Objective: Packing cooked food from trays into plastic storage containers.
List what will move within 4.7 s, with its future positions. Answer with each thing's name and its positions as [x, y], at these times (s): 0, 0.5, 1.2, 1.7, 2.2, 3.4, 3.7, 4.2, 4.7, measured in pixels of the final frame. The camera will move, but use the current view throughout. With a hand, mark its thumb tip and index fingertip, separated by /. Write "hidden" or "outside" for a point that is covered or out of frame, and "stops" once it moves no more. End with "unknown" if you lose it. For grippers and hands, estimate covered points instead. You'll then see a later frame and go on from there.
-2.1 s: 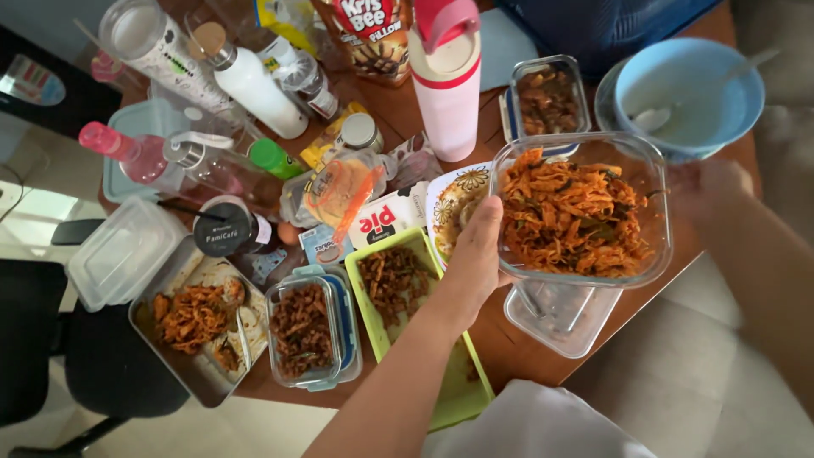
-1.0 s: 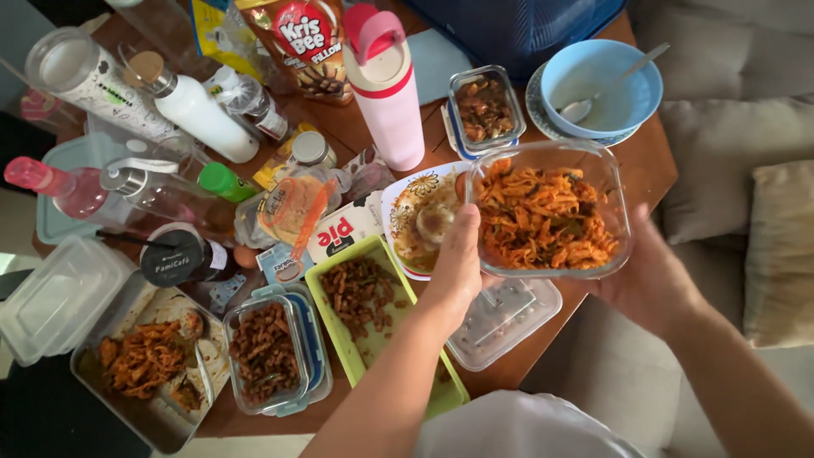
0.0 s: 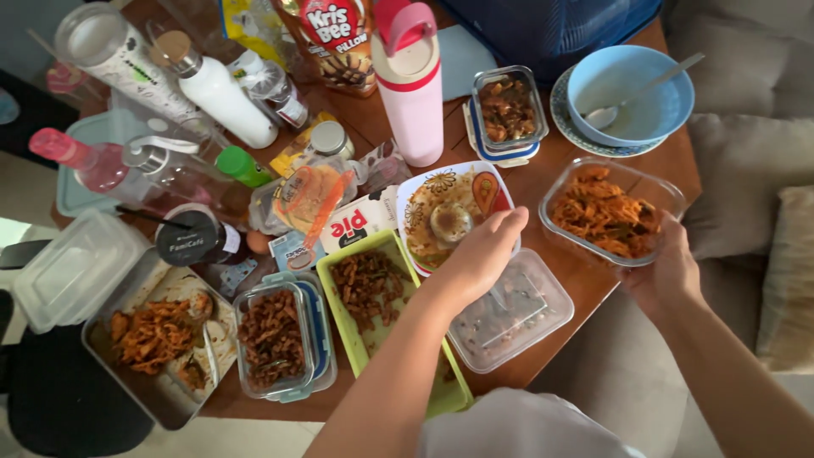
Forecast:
glass container of orange shredded chicken: [610, 211] [595, 201] [585, 178] stops
plain clear plastic lid: [74, 266] [74, 266] [74, 266] [74, 266] [74, 266] [119, 271] [113, 270] [99, 278] [89, 264]
clear rectangular plastic tub: [79, 275] [79, 275] [79, 275] [79, 275] [79, 275] [116, 275] [108, 274] [83, 280] [23, 272]
left hand: [519, 210]/[518, 214] [499, 235]/[504, 234] [415, 246]/[456, 252] [184, 300]/[233, 284] [26, 338]/[69, 316] [141, 256]/[141, 226] [139, 251]/[142, 231] [120, 258]/[124, 232] [74, 231]/[94, 236]
right hand: [667, 217]/[641, 205] [642, 219]/[631, 214] [627, 201]/[607, 223] [298, 265]/[294, 216] [86, 330]/[79, 290] [166, 270]/[186, 245] [161, 270]/[185, 256] [163, 255]/[175, 257] [136, 224]/[141, 229]

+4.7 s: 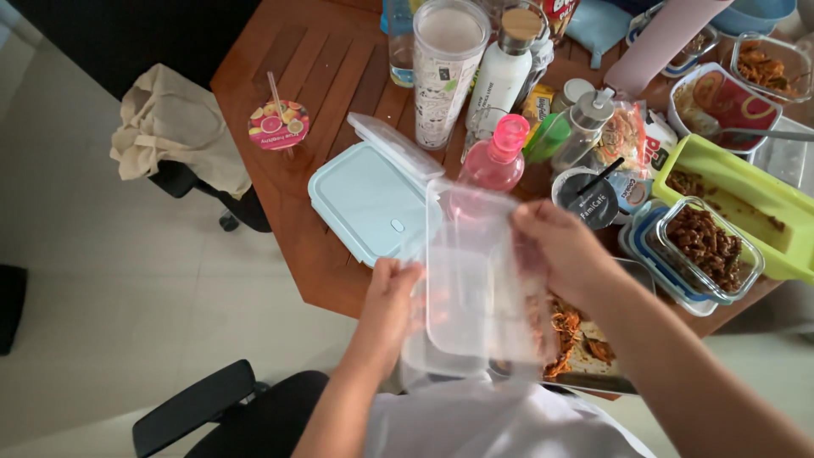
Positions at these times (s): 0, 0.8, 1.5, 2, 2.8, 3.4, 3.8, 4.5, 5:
plain clear plastic lid: [483, 282] [452, 280] [487, 244] [479, 249] [370, 255] [373, 205] stops
clear rectangular plastic tub: [445, 318] [448, 329] [448, 329] [448, 329] [448, 329] [453, 315] [453, 316] [446, 333] [429, 329]
clear rectangular plastic tub: [448, 316] [450, 327] [450, 327] [450, 327] [450, 327] [458, 310] [466, 304] [467, 309] [482, 285]
left hand: [415, 265]/[412, 273] [408, 245]/[406, 227] [463, 242]/[426, 203] [467, 257]/[423, 202] [338, 241]/[341, 233] [321, 247]/[340, 247] [362, 242]/[361, 244] [389, 280]/[408, 276] [367, 341]/[360, 339]
right hand: [520, 212]/[518, 219] [540, 328]/[526, 340] [530, 260]/[513, 237] [522, 261]/[501, 235] [476, 258]/[477, 238] [497, 260]/[493, 254] [512, 253]/[512, 244] [514, 249]/[507, 239] [532, 253]/[526, 247]

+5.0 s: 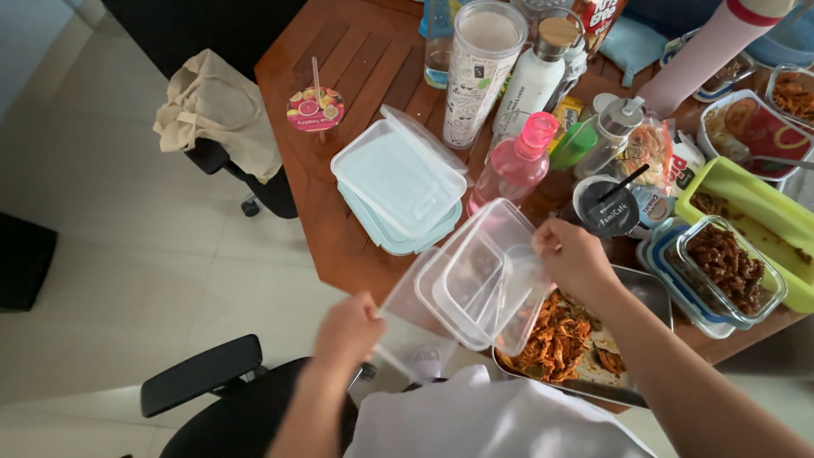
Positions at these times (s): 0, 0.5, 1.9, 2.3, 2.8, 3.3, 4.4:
clear rectangular plastic tub: [435, 312] [334, 238] [366, 215] [349, 219] [344, 205] [351, 195] [271, 149]
clear rectangular plastic tub: [491, 275] [448, 291] [463, 292] stops
clear plastic lid with round orange sticker: [424, 140] [424, 140] [413, 143] [410, 140] [420, 142] [428, 140] [381, 80]
plain clear plastic lid: hidden hidden hidden hidden hidden [433, 150] [397, 92]
left hand: [373, 322]/[366, 320] [278, 271]/[266, 255] [346, 263]/[346, 252] [330, 268]/[334, 260] [327, 255]/[332, 250] [332, 250]/[339, 243] [306, 229]/[319, 218]
right hand: [543, 251]/[537, 246] [507, 258]/[503, 255] [438, 169]/[442, 154] [446, 167]/[440, 153] [447, 176]/[456, 169] [445, 147]/[463, 155] [460, 108]/[446, 126]

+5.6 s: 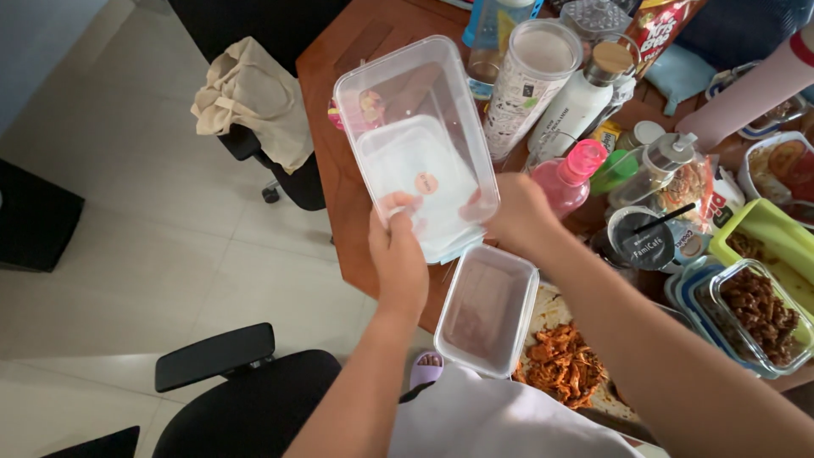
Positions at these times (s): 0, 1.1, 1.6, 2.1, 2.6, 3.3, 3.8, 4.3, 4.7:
clear rectangular plastic tub: [415, 137] [417, 127] [409, 129] [409, 110] [435, 136] [342, 103] [511, 120] [559, 114] [569, 118]
clear plastic lid with round orange sticker: [422, 165] [430, 160] [434, 161] [431, 160] [435, 176] [560, 88] [514, 107] [559, 106] [567, 112]
left hand: [401, 215]/[410, 199] [405, 202]/[417, 191] [400, 189]/[415, 181] [405, 185]/[414, 180] [415, 202]/[423, 194] [347, 178]/[303, 151] [447, 166]/[444, 127] [494, 171]/[480, 131] [519, 186]/[491, 131]
right hand: [463, 214]/[483, 203] [468, 217]/[485, 202] [478, 194]/[512, 160] [483, 201]/[507, 187] [481, 205]/[485, 202] [582, 143]/[594, 121] [576, 158]/[559, 145] [602, 180]/[597, 144] [620, 186]/[610, 144]

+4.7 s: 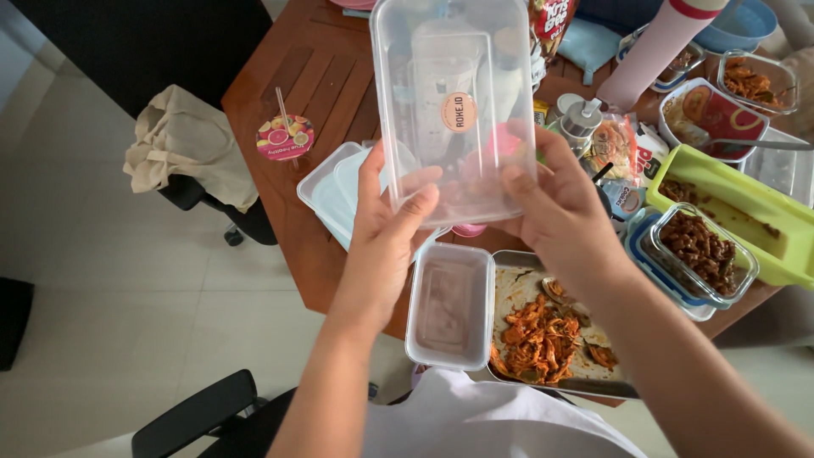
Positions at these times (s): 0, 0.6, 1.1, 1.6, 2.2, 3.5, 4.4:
clear rectangular plastic tub: [454, 114] [450, 140] [454, 183] [326, 174] [273, 218] [434, 300] [448, 297]
clear plastic lid with round orange sticker: [454, 109] [455, 135] [485, 172] [447, 130] [391, 194] [438, 121] [445, 141]
left hand: [422, 185]/[395, 138] [411, 169]/[401, 149] [461, 187]/[473, 167] [295, 197]/[341, 176] [227, 236]/[284, 216] [413, 275]/[420, 253] [418, 308]/[404, 303]
right hand: [515, 168]/[504, 131] [520, 169]/[513, 171] [521, 193]/[506, 174] [440, 170]/[440, 153] [380, 244]/[410, 172] [431, 161]/[446, 119] [450, 183]/[448, 138]

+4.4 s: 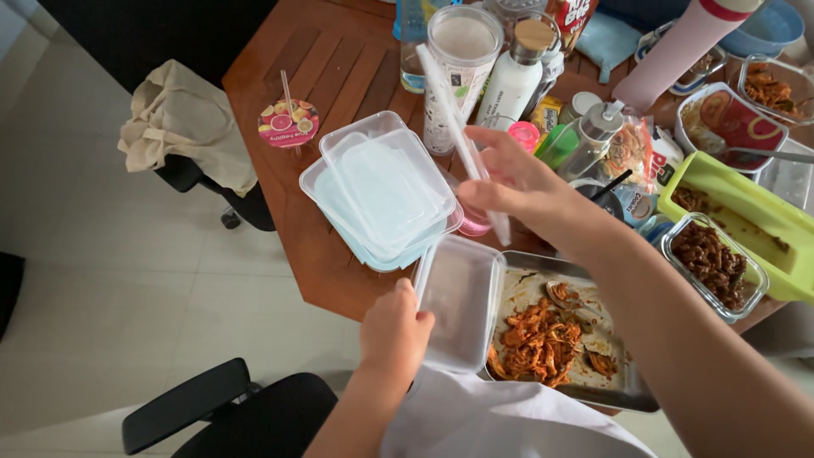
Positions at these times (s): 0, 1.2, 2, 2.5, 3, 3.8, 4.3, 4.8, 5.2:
clear rectangular plastic tub: [455, 303] [382, 155] [387, 176] stops
clear rectangular plastic tub: [452, 313] [452, 313] [452, 313] [467, 308] [465, 215] [475, 144] [550, 74] [474, 120] [409, 174]
clear plastic lid with round orange sticker: [463, 142] [547, 84] [572, 75] [554, 99] [527, 162] [483, 136] [557, 60] [486, 105] [453, 160]
left hand: [421, 311]/[408, 305] [370, 196]/[355, 200] [376, 240]/[363, 253] [438, 318]/[422, 324] [459, 263]/[413, 192] [438, 185]/[411, 138] [445, 146]/[415, 116] [402, 149]/[450, 120] [428, 197]/[400, 146]
right hand: [469, 190]/[464, 138] [543, 104]/[537, 74] [574, 89]/[558, 62] [550, 118]/[547, 83] [516, 219]/[578, 123] [519, 183]/[545, 107] [610, 100]/[559, 98] [565, 133]/[506, 138] [490, 270]/[475, 178]

